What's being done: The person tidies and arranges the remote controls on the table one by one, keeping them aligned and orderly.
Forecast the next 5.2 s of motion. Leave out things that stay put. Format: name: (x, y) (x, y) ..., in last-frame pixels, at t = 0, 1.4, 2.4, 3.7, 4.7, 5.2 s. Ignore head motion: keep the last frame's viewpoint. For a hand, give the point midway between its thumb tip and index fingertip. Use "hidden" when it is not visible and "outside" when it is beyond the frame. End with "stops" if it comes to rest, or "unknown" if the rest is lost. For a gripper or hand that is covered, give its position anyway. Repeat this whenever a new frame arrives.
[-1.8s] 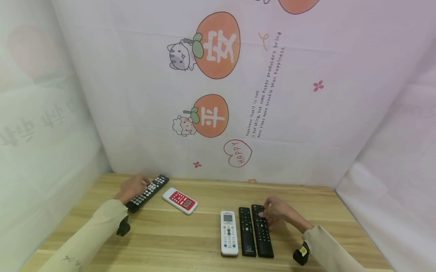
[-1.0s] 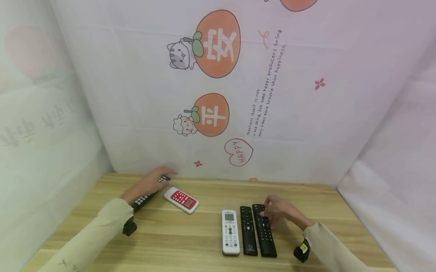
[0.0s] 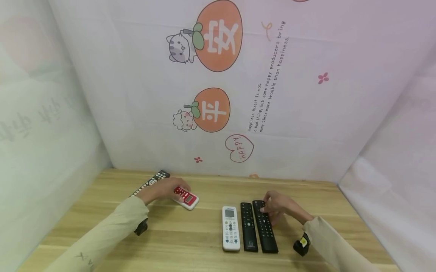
white remote with red face: (183, 196) (174, 207) (188, 202) (203, 221) (206, 225) (206, 226)
left hand: (190, 196) (183, 198) (190, 187) (205, 206) (207, 212) (207, 212)

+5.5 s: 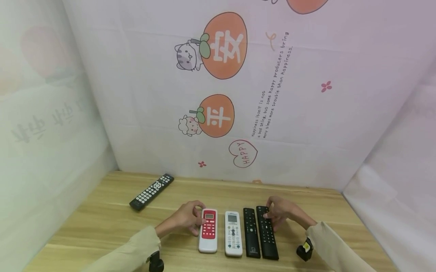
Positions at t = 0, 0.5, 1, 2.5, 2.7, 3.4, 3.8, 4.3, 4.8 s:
black remote with white buttons: (152, 191) (152, 191) (152, 191) (152, 192) (152, 192) (154, 194) (154, 198) (156, 201) (164, 201)
left hand: (210, 217) (203, 213) (195, 201) (156, 185) (156, 185) (157, 191) (157, 197) (158, 196) (165, 194)

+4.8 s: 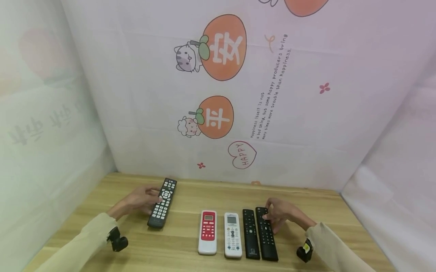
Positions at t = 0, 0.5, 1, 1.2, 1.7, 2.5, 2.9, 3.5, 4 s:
black remote with white buttons: (163, 202) (169, 204) (173, 212) (176, 217) (180, 225) stops
left hand: (164, 195) (170, 197) (175, 201) (178, 205) (182, 213) (184, 216) stops

